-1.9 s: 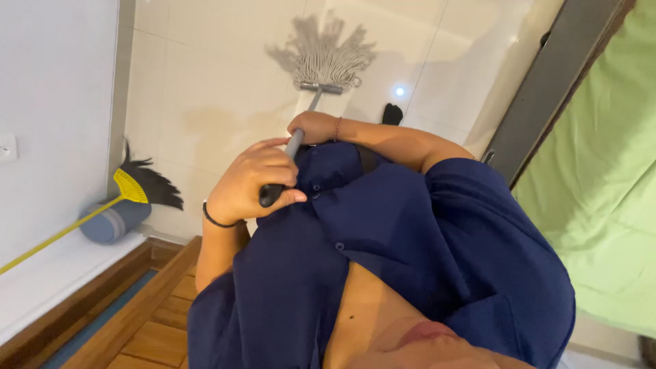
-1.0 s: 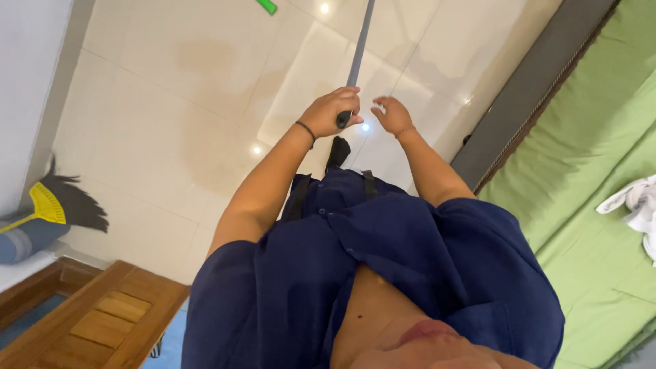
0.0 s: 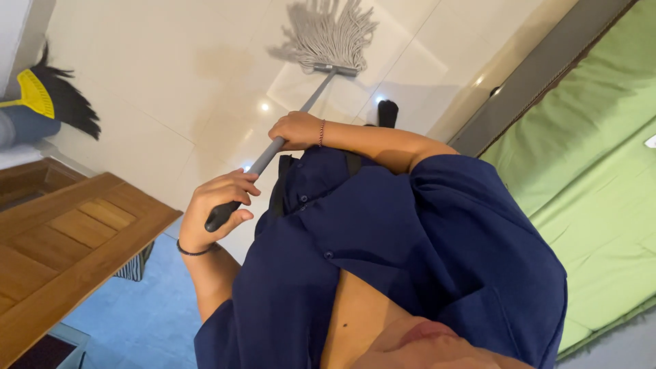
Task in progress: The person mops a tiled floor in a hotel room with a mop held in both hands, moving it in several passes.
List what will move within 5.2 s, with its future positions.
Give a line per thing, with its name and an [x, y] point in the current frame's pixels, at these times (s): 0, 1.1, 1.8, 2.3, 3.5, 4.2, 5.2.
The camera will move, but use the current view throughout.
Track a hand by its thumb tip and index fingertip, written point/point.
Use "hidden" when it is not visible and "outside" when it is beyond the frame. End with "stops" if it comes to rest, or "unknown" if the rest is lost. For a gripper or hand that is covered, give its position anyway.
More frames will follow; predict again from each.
grey string mop: [313, 98] [495, 39] [289, 153] [336, 98] [169, 50] [104, 126] [71, 135]
left hand: [259, 217]/[245, 205] [434, 105]/[434, 95] [293, 266]/[274, 266] [331, 191]/[315, 187] [222, 110]/[206, 121] [158, 152]/[149, 165] [91, 196]/[81, 201]
right hand: [276, 152]/[284, 142] [439, 68]/[447, 60] [272, 190]/[280, 180] [322, 118]/[332, 114] [211, 98]/[207, 87] [159, 141]/[160, 134] [131, 148]/[138, 140]

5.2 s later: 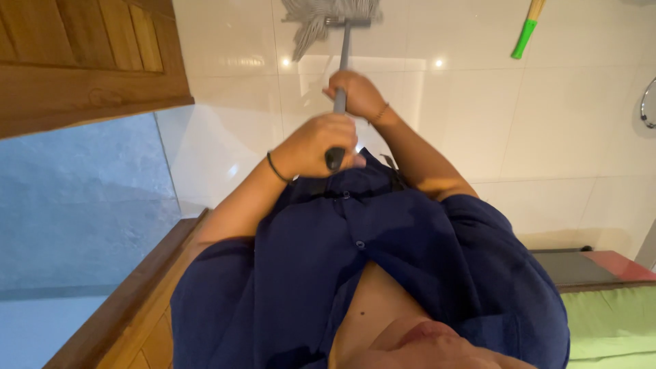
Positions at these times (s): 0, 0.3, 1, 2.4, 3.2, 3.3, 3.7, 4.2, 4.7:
grey string mop: [343, 65] [356, 48] [488, 196] [375, 276] [505, 209] [495, 210] [399, 237] [360, 259] [463, 209]
left hand: [361, 166]/[341, 155] [374, 148]/[355, 139] [452, 254]/[446, 245] outside [468, 268]/[464, 259] [459, 275]/[455, 264] [383, 333]/[373, 325] [381, 352]/[369, 343] [468, 299]/[456, 290]
right hand: [324, 92]/[335, 93] [334, 73]/[347, 74] [442, 189]/[451, 193] [339, 273]/[336, 268] [463, 203]/[474, 191] [450, 202]/[460, 192] [361, 238]/[362, 224] [334, 254]/[341, 248] [428, 200]/[435, 189]

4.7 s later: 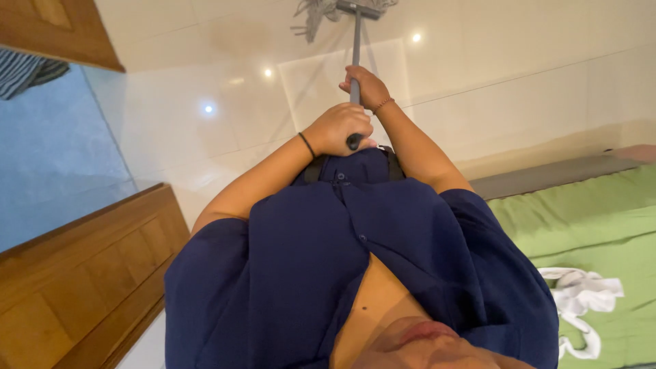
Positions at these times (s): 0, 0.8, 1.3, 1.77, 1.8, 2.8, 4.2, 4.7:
grey string mop: [356, 58] outside outside outside outside outside outside outside
left hand: [373, 147]/[356, 139] [397, 12]/outside outside [480, 17]/[481, 7] [479, 25]/[480, 17] outside outside outside
right hand: [341, 84]/[346, 71] [372, 15]/outside outside outside outside outside outside outside

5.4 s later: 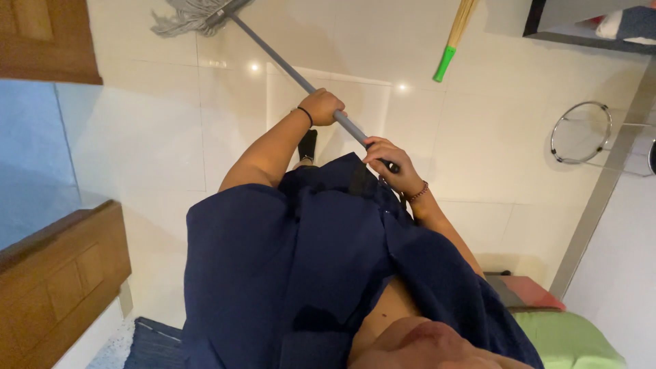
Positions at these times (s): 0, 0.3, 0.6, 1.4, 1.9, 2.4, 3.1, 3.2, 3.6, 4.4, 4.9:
grey string mop: [297, 77] [363, 113] [431, 163] [322, 208] [269, 243] [346, 281] [333, 259] [341, 255] [372, 258] [300, 291] [444, 268]
left hand: [345, 115]/[334, 118] [391, 153]/[385, 152] [427, 198]/[426, 199] [351, 220]/[342, 219] [314, 243]/[304, 243] [366, 307]/[370, 297] [287, 341]/[283, 341] [298, 333]/[295, 331] [321, 308]/[313, 305] outside [425, 365]/[417, 353]
right hand: [368, 163]/[366, 163] [418, 208]/[417, 209] [445, 266]/[444, 266] [368, 298]/[365, 298] [326, 323]/[321, 326] [347, 363]/[351, 348] [297, 253]/[308, 249] [308, 247]/[319, 246] [337, 232]/[348, 236] [253, 290]/[262, 280] [384, 246]/[392, 247]

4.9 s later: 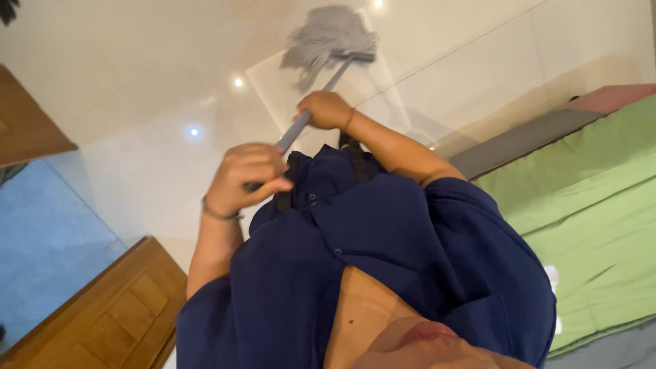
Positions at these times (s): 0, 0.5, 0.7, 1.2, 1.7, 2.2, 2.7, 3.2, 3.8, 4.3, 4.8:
grey string mop: [329, 86] [414, 8] [408, 27] [433, 22] [229, 71] [116, 91] outside outside outside outside [24, 48]
left hand: [293, 187]/[277, 178] [388, 76]/[373, 81] [378, 110]/[364, 107] [397, 98]/[376, 94] [195, 166]/[182, 174] [135, 179]/[128, 183] [123, 31]/[118, 37] outside outside outside/[61, 9] outside
right hand: [294, 121]/[310, 118] [387, 47]/[393, 23] [368, 66]/[376, 57] [397, 49]/[406, 47] [220, 101]/[234, 98] [152, 127]/[157, 118] outside outside [61, 17]/[70, 9] outside [81, 97]/[94, 89]

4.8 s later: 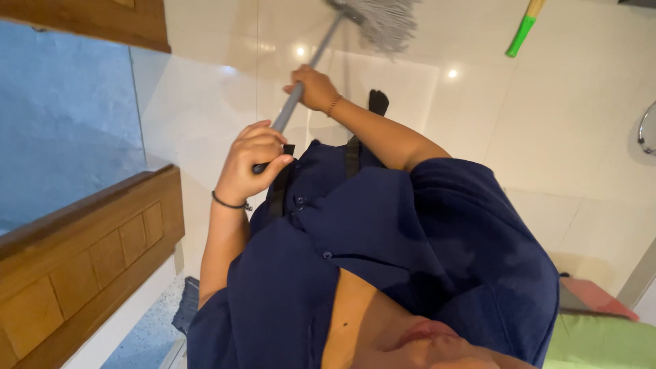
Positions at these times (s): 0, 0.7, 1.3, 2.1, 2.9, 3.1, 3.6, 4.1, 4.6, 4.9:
grey string mop: [315, 59] [340, 105] [322, 125] [481, 214] [445, 219] [394, 243] [414, 262] [561, 259] [554, 222] [501, 215]
left hand: [292, 158]/[277, 164] [290, 187]/[276, 186] [282, 221]/[263, 216] [454, 306]/[442, 291] [388, 278]/[379, 274] [343, 328]/[328, 323] outside [531, 329]/[524, 318] [509, 271]/[496, 263] [453, 282]/[441, 280]
right hand: [287, 87]/[299, 86] [311, 117]/[324, 116] [290, 138]/[300, 131] [421, 201]/[427, 197] [396, 206]/[406, 192] [343, 227]/[348, 220] [348, 248]/[358, 245] [491, 227]/[498, 236] [495, 198]/[500, 201] [436, 196]/[442, 197]

